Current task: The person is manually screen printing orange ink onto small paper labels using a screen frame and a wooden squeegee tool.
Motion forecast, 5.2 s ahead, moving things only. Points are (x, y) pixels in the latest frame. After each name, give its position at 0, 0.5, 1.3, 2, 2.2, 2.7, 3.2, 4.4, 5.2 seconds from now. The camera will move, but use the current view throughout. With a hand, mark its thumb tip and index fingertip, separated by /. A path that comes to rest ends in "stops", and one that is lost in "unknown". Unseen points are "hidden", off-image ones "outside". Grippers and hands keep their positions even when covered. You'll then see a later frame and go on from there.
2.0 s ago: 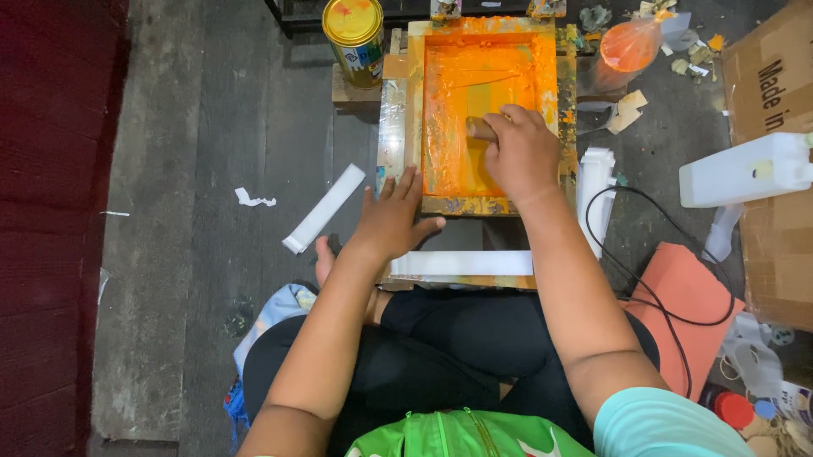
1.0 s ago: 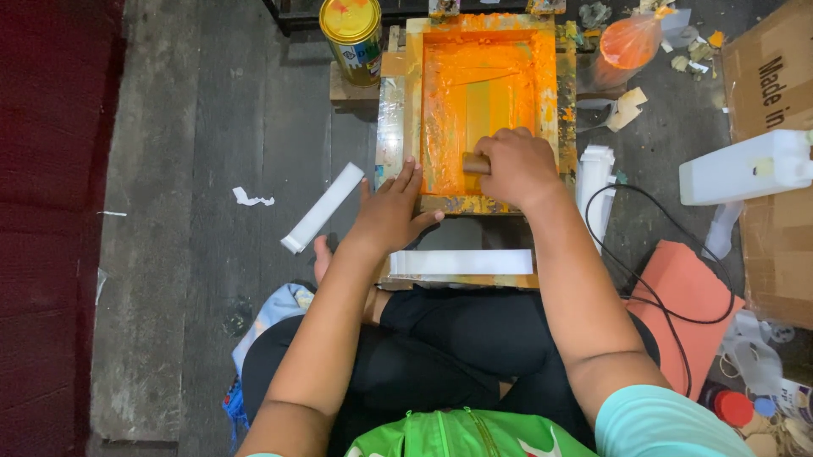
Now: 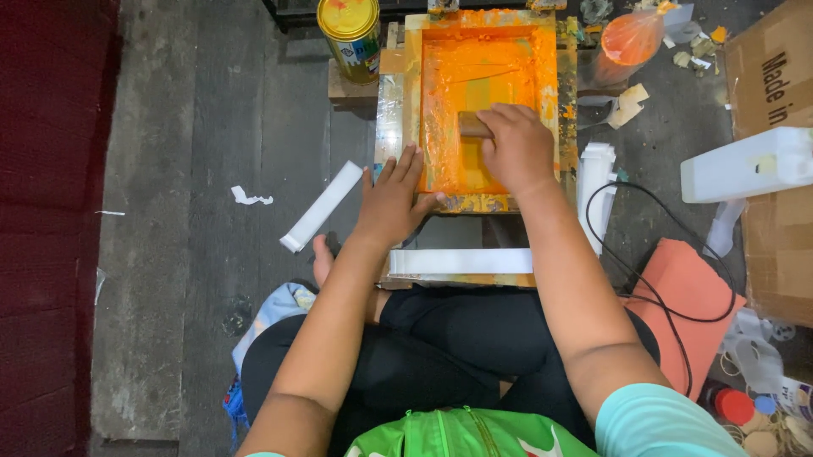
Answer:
wooden squeegee: (485, 126) (479, 157) (483, 127) (476, 170) (476, 171) (481, 132) (482, 157) (486, 137) (482, 181)
left hand: (444, 193)/(418, 152) (445, 216)/(419, 173) (444, 206)/(419, 158) (440, 233)/(417, 190) (444, 239)/(418, 190) (441, 202)/(414, 155) (440, 213)/(415, 169) (436, 212)/(414, 167) (438, 241)/(415, 190)
right hand: (493, 139)/(483, 115) (488, 167)/(471, 146) (495, 139)/(478, 122) (488, 181)/(471, 164) (492, 180)/(477, 172) (492, 146)/(477, 121) (487, 174)/(477, 141) (493, 152)/(482, 125) (496, 187)/(489, 192)

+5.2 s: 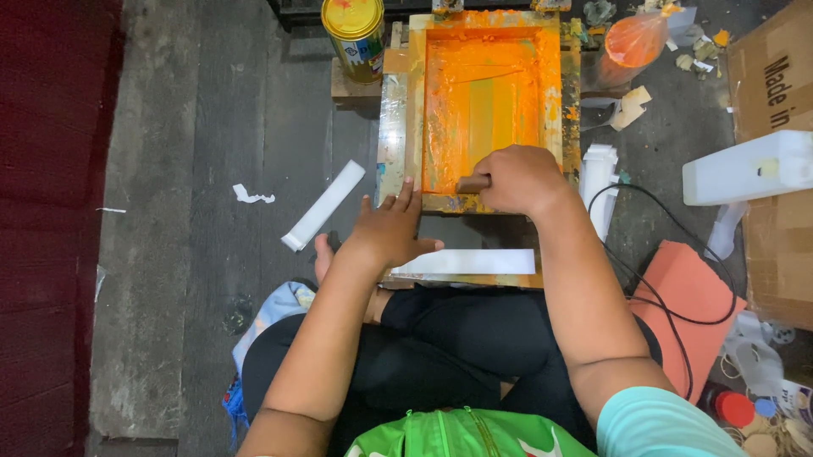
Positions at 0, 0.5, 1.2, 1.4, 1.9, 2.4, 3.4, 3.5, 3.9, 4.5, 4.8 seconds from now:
wooden squeegee: (484, 183) (487, 129) (481, 176) (480, 181) (487, 131) (483, 159) (484, 130) (485, 136) (483, 159) (479, 174) (491, 139)
left hand: (440, 243)/(417, 191) (440, 202)/(414, 155) (443, 239)/(416, 187) (446, 239)/(417, 188) (445, 205)/(417, 158) (443, 226)/(418, 177) (442, 197)/(418, 153) (442, 197)/(418, 152) (442, 226)/(419, 175) (444, 246)/(419, 205) (445, 213)/(421, 171)
right hand: (499, 189)/(492, 194) (494, 143)/(484, 118) (491, 181)/(484, 184) (490, 187)/(492, 196) (491, 148)/(484, 125) (489, 171)/(482, 153) (491, 143)/(483, 117) (489, 150)/(479, 121) (483, 174)/(474, 149) (481, 179)/(480, 184) (496, 149)/(490, 148)

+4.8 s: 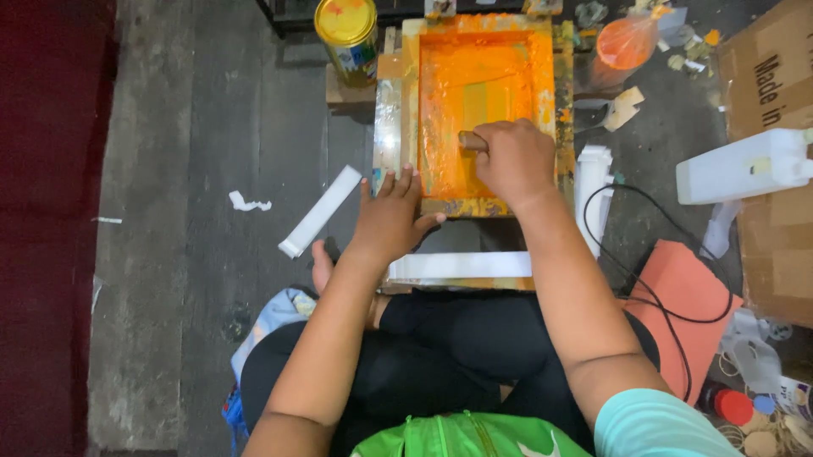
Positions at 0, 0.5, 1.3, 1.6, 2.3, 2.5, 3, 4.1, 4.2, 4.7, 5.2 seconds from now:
wooden squeegee: (484, 142) (488, 148) (488, 188) (485, 182) (484, 139) (485, 143) (484, 181) (481, 140) (481, 141) (481, 159) (481, 180)
left hand: (440, 217)/(416, 176) (442, 201)/(416, 159) (452, 239)/(421, 186) (449, 220)/(417, 170) (442, 199)/(414, 158) (440, 204)/(415, 165) (438, 223)/(416, 186) (447, 204)/(417, 159) (447, 204)/(417, 159) (445, 205)/(415, 162) (443, 231)/(413, 190)
right hand: (490, 152)/(483, 151) (487, 167)/(476, 137) (488, 196)/(476, 181) (485, 185)/(484, 189) (485, 150)/(478, 138) (489, 152)/(483, 150) (488, 184)/(482, 190) (487, 155)/(477, 135) (487, 157)/(477, 135) (490, 173)/(478, 153) (491, 184)/(486, 189)

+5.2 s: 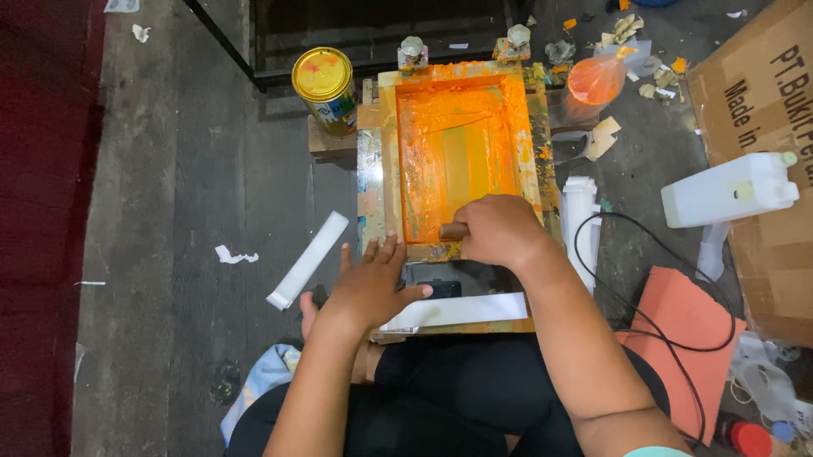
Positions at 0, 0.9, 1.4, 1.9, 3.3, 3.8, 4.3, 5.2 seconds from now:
wooden squeegee: (465, 231) (465, 239) (541, 249) (543, 249) (553, 235) (580, 216) (588, 197) (577, 207)
orange-inked wooden screen frame: (459, 159) (459, 159) (459, 159) (459, 159) (480, 149) (487, 144) (489, 137) (482, 143)
translucent white label strip: hidden hidden hidden hidden hidden (480, 239) (482, 233) (462, 260)
left hand: (430, 285)/(398, 243) (424, 255)/(400, 217) (412, 279)/(401, 248) (405, 279)/(392, 253) (403, 268)/(399, 256) (439, 286)/(434, 270) (473, 253)/(478, 229) (426, 291)/(429, 285)
right hand: (475, 235)/(471, 239) (469, 233)/(452, 213) (541, 223)/(522, 198) (515, 244)/(513, 200) (488, 233)/(490, 198) (492, 216)/(507, 194) (492, 211)/(514, 184) (490, 217)/(514, 191)

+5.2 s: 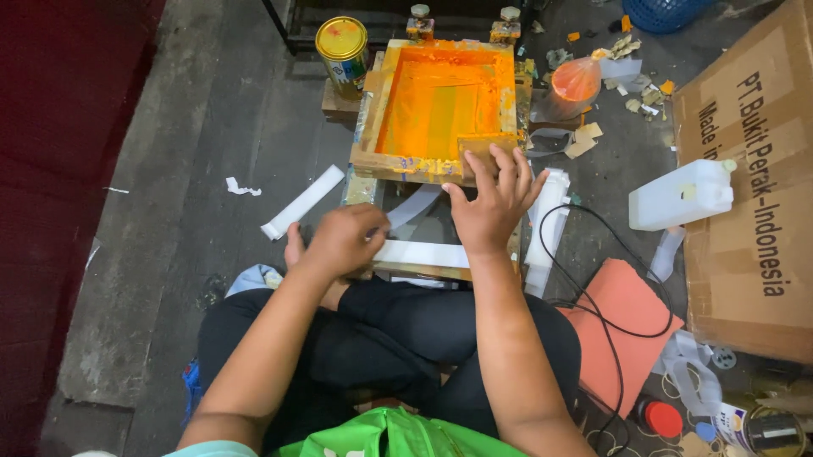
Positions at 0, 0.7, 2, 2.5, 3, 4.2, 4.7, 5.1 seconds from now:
wooden squeegee: (484, 151) (385, 141) stops
orange-inked wooden screen frame: (442, 109) (435, 117) (420, 115) stops
translucent white label strip: (412, 207) (402, 198) (429, 222) (415, 221) (376, 210) (350, 189) (344, 192) (322, 209)
left hand: (382, 234)/(385, 230) (325, 201)/(324, 188) (382, 225)/(379, 214) (360, 211)/(359, 203) (323, 194)/(322, 186) (280, 173)/(295, 167) (325, 191)/(356, 172) (371, 212)/(389, 190)
right hand: (447, 181)/(465, 156) (444, 202)/(449, 176) (381, 220)/(378, 204) (388, 217)/(385, 202) (391, 214)/(390, 199) (420, 204)/(413, 189) (414, 206)/(407, 189) (388, 223)/(381, 207)

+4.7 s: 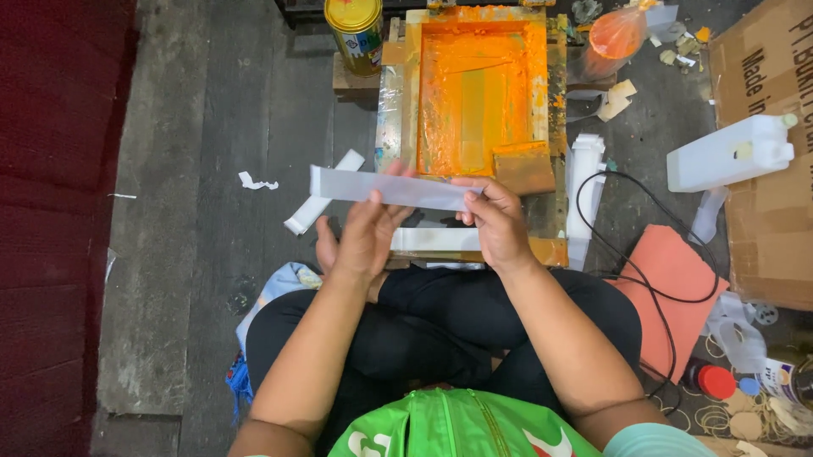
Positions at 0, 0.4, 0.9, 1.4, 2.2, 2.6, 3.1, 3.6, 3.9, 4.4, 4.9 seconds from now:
translucent white label strip: (395, 190) (374, 211) (382, 211) (406, 203) (440, 177) (437, 174) (438, 178) (441, 178) (440, 177) (451, 188) (476, 203)
left hand: (375, 191)/(396, 164) (425, 209)/(436, 180) (427, 203)/(433, 185) (414, 197)/(423, 179) (371, 182)/(376, 174) (360, 179)/(356, 171) (360, 182)/(350, 186) (353, 182)/(356, 166) (372, 186)/(356, 163) (382, 191)/(364, 165) (403, 195)/(394, 180)
right hand: (466, 195)/(454, 177) (439, 216)/(428, 199) (448, 207)/(439, 190) (473, 195)/(464, 177) (510, 180)/(509, 165) (504, 179)/(508, 171) (505, 182)/(511, 182) (517, 194)/(511, 173) (515, 198)/(514, 165) (483, 196)/(484, 165) (462, 204)/(457, 179)

